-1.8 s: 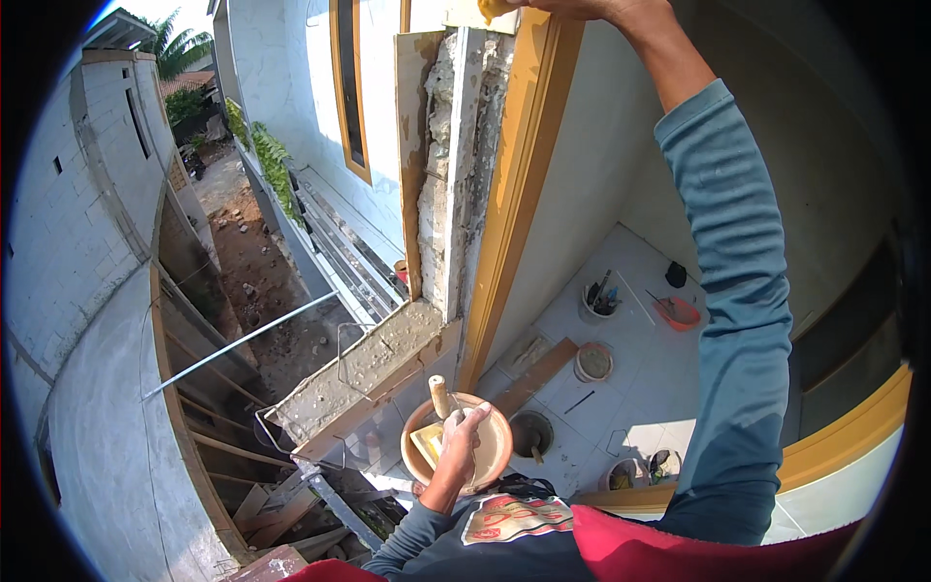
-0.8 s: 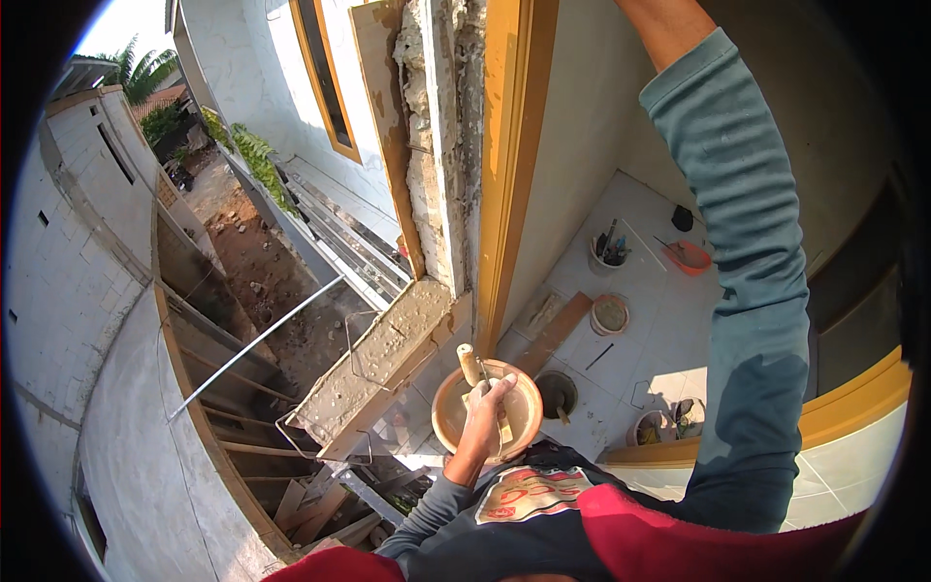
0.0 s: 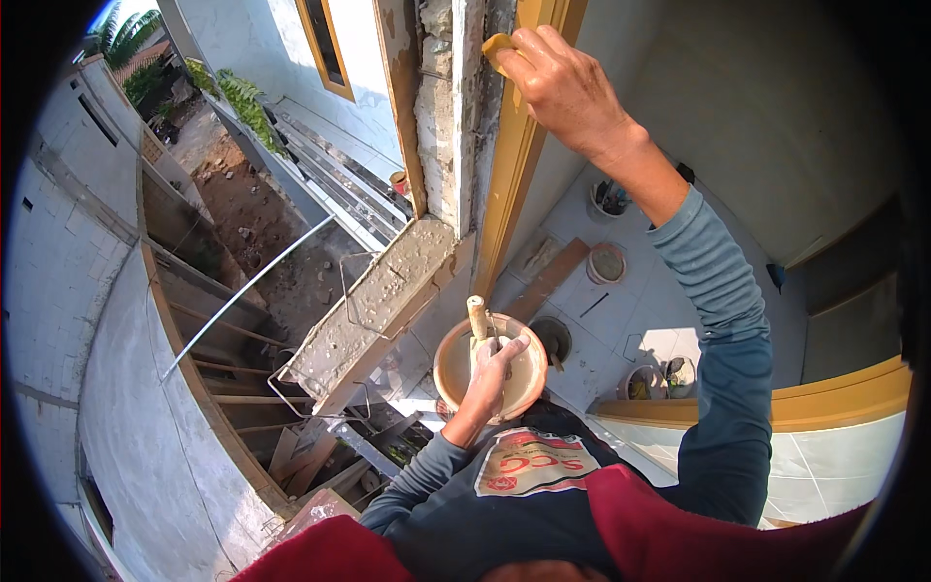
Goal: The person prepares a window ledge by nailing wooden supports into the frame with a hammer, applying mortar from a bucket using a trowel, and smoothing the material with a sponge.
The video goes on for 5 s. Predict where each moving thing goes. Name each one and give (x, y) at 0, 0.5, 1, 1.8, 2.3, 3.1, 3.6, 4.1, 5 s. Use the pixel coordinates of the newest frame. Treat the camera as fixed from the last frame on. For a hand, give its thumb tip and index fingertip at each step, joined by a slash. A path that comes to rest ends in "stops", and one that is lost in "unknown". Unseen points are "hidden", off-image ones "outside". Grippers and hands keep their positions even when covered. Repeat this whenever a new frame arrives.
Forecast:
yellow sponge: (499, 52) (527, 205) (572, 273) (607, 332) (603, 356) stops
small orange bucket: (490, 368) (484, 370) (525, 349) (612, 339) (607, 357) stops
wooden-handled brush: (479, 319) (477, 320) (528, 303) (631, 318) (618, 347) (620, 338) stops
left hand: (525, 340)/(515, 352) (520, 341)/(509, 353) (559, 326)/(547, 341) (642, 356)/(622, 358) (525, 423)/(505, 414) (534, 419)/(519, 416) (471, 204)/(436, 192) (442, 124)/(425, 110) (447, 82)/(423, 67)
right hand: (525, 73)/(515, 69) (538, 225)/(531, 203) (516, 379)/(513, 357) (630, 344)/(616, 343) (612, 356)/(608, 361) (584, 362)/(590, 357) (546, 338)/(548, 333) (566, 336)/(566, 333) (558, 317)/(558, 316)

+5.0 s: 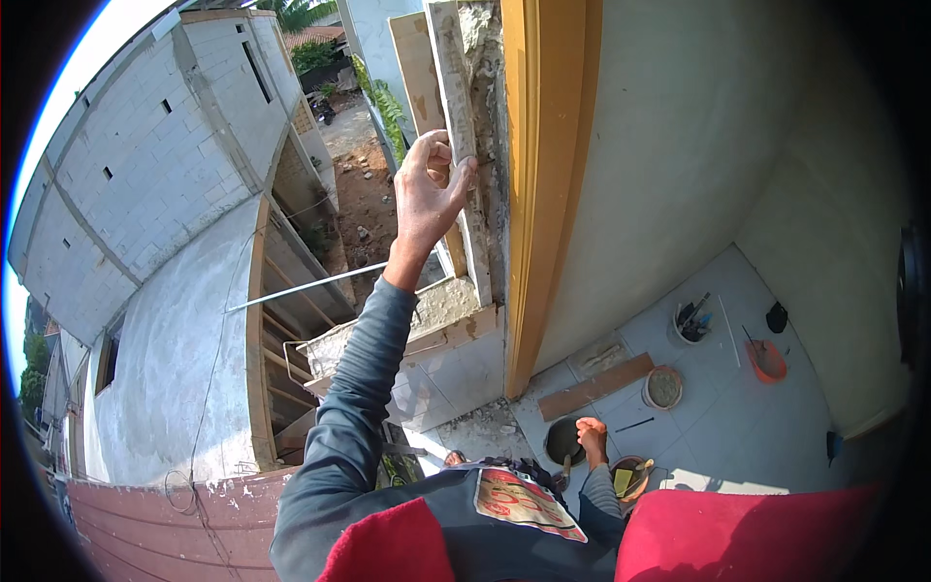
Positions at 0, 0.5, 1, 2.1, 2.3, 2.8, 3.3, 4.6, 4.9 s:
claw hammer: hidden hidden hidden (632, 515) (625, 516) (632, 527) (642, 499) (521, 294) (516, 294)
left hand: (473, 161)/(457, 143) (475, 174)/(458, 149) (474, 194)/(456, 161) (393, 161)/(386, 162) (416, 159)/(408, 160) (399, 141)/(394, 141) (411, 198)/(402, 197) (482, 190)/(460, 179) (481, 192)/(466, 177)
right hand: (578, 420)/(578, 420) (573, 419)/(572, 420) (553, 389)/(554, 387) (594, 513)/(592, 517) (609, 519)/(602, 518) (624, 542)/(622, 539) (647, 496)/(643, 490) (490, 291)/(494, 305) (483, 293)/(488, 304)

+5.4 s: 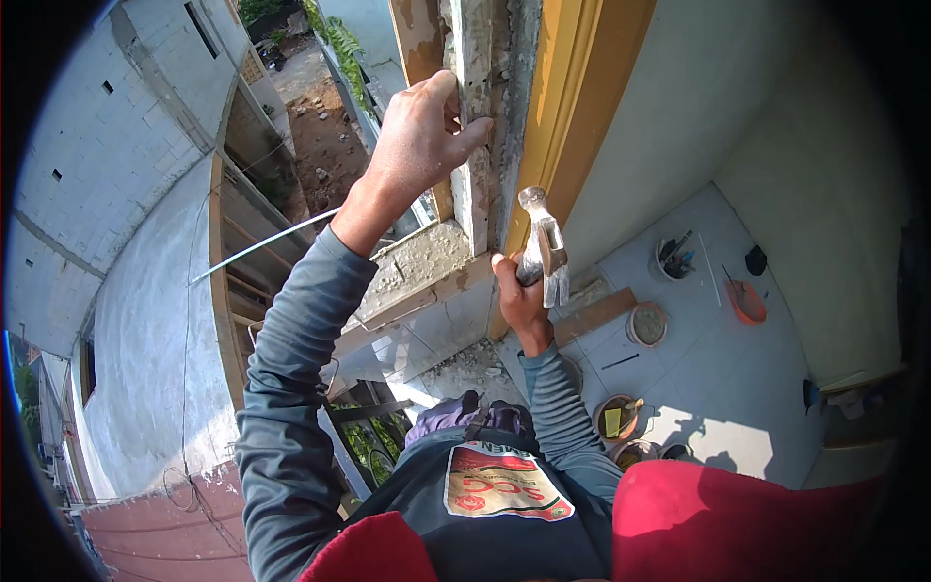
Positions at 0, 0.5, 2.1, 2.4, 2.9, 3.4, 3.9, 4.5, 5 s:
claw hammer: (538, 252) (603, 315) (635, 413) (657, 427) (615, 403) (611, 393) (600, 424) (617, 465) (612, 475)
left hand: (489, 122)/(456, 112) (496, 106)/(462, 78) (410, 12)/(393, 2) (459, 6)/outside outside/(441, 1) (420, 244)/(423, 237) (455, 344)/(439, 354) (435, 457)/(425, 447) (468, 441)/(461, 434)
right hand: (501, 254)/(507, 270) (563, 321)/(574, 341) (607, 413)/(598, 433) (631, 424)/(626, 444) (591, 403)/(596, 417) (582, 404)/(588, 417) (584, 432)/(583, 440) (609, 466)/(608, 468) (604, 481)/(604, 484)

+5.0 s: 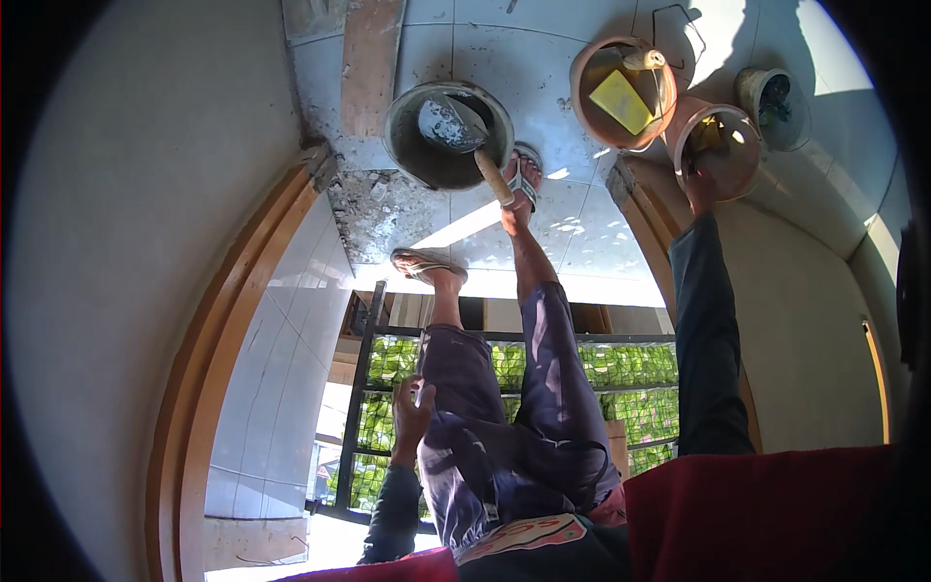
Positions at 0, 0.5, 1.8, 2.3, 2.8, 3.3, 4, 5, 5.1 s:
dark mortar bucket: (449, 135) (445, 139) (320, 555) (313, 551) (326, 542) (333, 537) (336, 539) (345, 537) (347, 534)
wooden-handled trowel: (470, 143) (465, 132) (312, 514) (260, 574) (232, 560) (241, 546) (241, 546) (296, 556) (298, 549)
left hand: (429, 388)/(418, 378) (450, 171)/(433, 165) (357, 513)/(338, 496) (351, 517)/(339, 501) (364, 510)/(353, 492) (370, 506)/(359, 489) (369, 511)/(355, 495) stops
right hand: (687, 172)/(690, 175) (490, 164)/(492, 157) (357, 520)/(350, 521) outside (244, 575)/(255, 570) (237, 562)/(250, 553) (239, 559)/(252, 553) (300, 564)/(312, 557) (300, 556)/(312, 549)

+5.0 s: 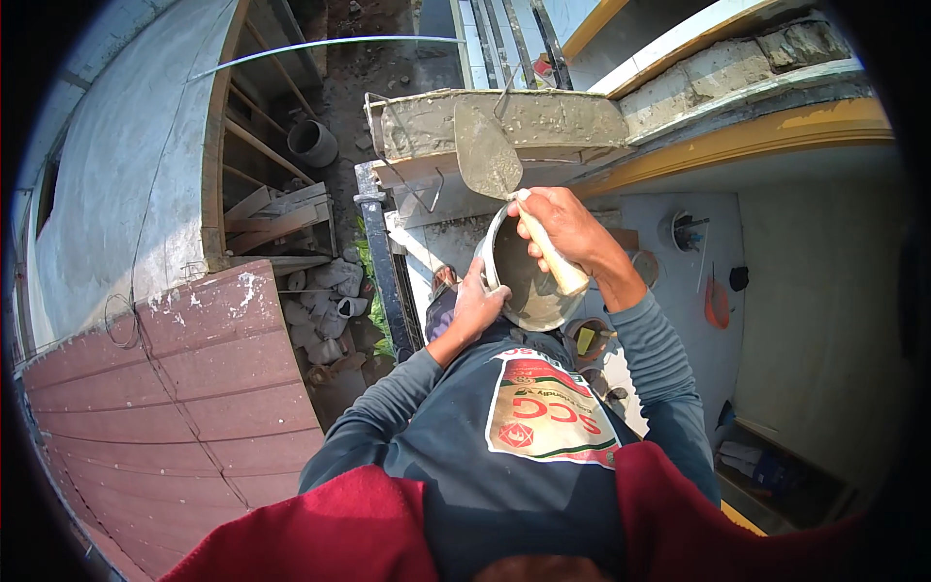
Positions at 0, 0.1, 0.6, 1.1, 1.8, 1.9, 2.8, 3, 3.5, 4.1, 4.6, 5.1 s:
dark mortar bucket: (532, 271) (533, 272) (542, 262) (560, 258) (584, 268) (581, 267) (546, 241) (532, 235) (522, 235) (531, 238) (555, 241) (570, 251)
wooden-handled trowel: (509, 189) (491, 188) (591, 250) (572, 267) (587, 258) (581, 263) (559, 257) (562, 250) (554, 251) (694, 164) (605, 228) (596, 258)
left hand: (507, 291)/(491, 266) (507, 291)/(493, 266) (505, 287)/(495, 271) (525, 284)/(518, 261) (554, 299)/(543, 273) (552, 300)/(540, 274) (504, 276)/(497, 238) (487, 277)/(479, 245) (475, 279)/(467, 249) (486, 282)/(481, 249) (517, 277)/(507, 252) (534, 287)/(530, 262)
right hand: (519, 196)/(512, 218) (501, 193)/(495, 214) (619, 291)/(622, 281) (583, 302)/(586, 302) (594, 288)/(595, 288) (592, 291)/(593, 291) (597, 281)/(591, 297) (609, 283)/(606, 303) (593, 282)/(594, 304) (733, 183)/(709, 193) (616, 262)/(622, 257) (612, 280)/(616, 281)

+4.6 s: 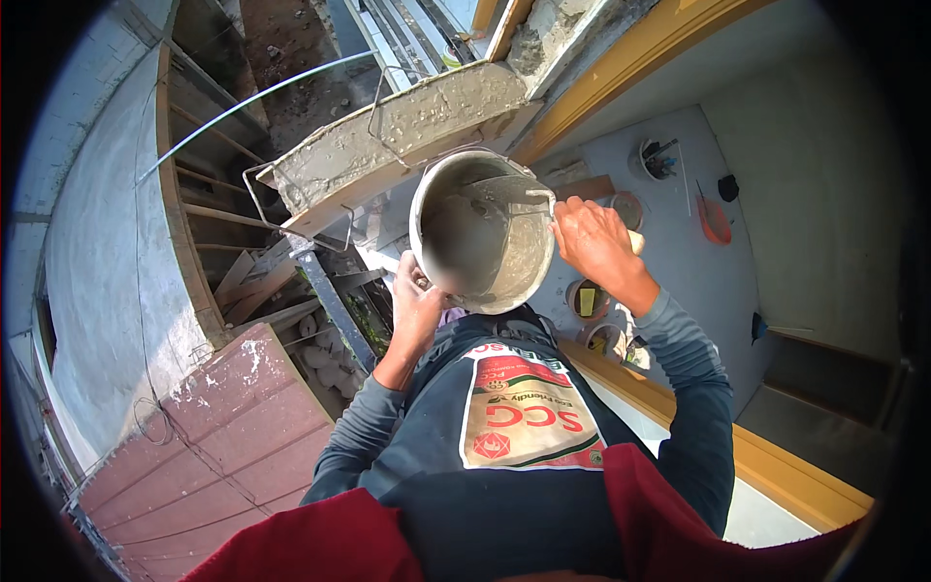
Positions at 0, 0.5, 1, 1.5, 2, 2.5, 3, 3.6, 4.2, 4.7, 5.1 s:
dark mortar bucket: (483, 231) (504, 235) (506, 239) (481, 231) (485, 228) (506, 217) (503, 240) (528, 248) (494, 273) (468, 294) (475, 290)
wooden-handled trowel: (534, 198) (541, 230) (524, 259) (509, 248) (550, 126) (567, 162) (516, 243) (528, 277) (513, 272) stops
left hand: (454, 282)/(438, 259) (478, 285)/(467, 260) (480, 287)/(464, 269) (454, 281)/(439, 258) (462, 280)/(446, 252) (483, 263)/(468, 239) (479, 282)/(464, 256) (501, 290)/(485, 264) (475, 322)/(458, 300) (458, 349)/(437, 330) (463, 346)/(440, 324)
right hand: (557, 229)/(562, 221) (565, 247)/(571, 246) (556, 272)/(569, 284) (555, 263)/(563, 278) (600, 115)/(585, 143) (616, 215)/(617, 204) (546, 262)/(550, 257) (549, 290)/(552, 290) (536, 296)/(539, 287) (530, 298)/(533, 290) (531, 303)/(532, 293)

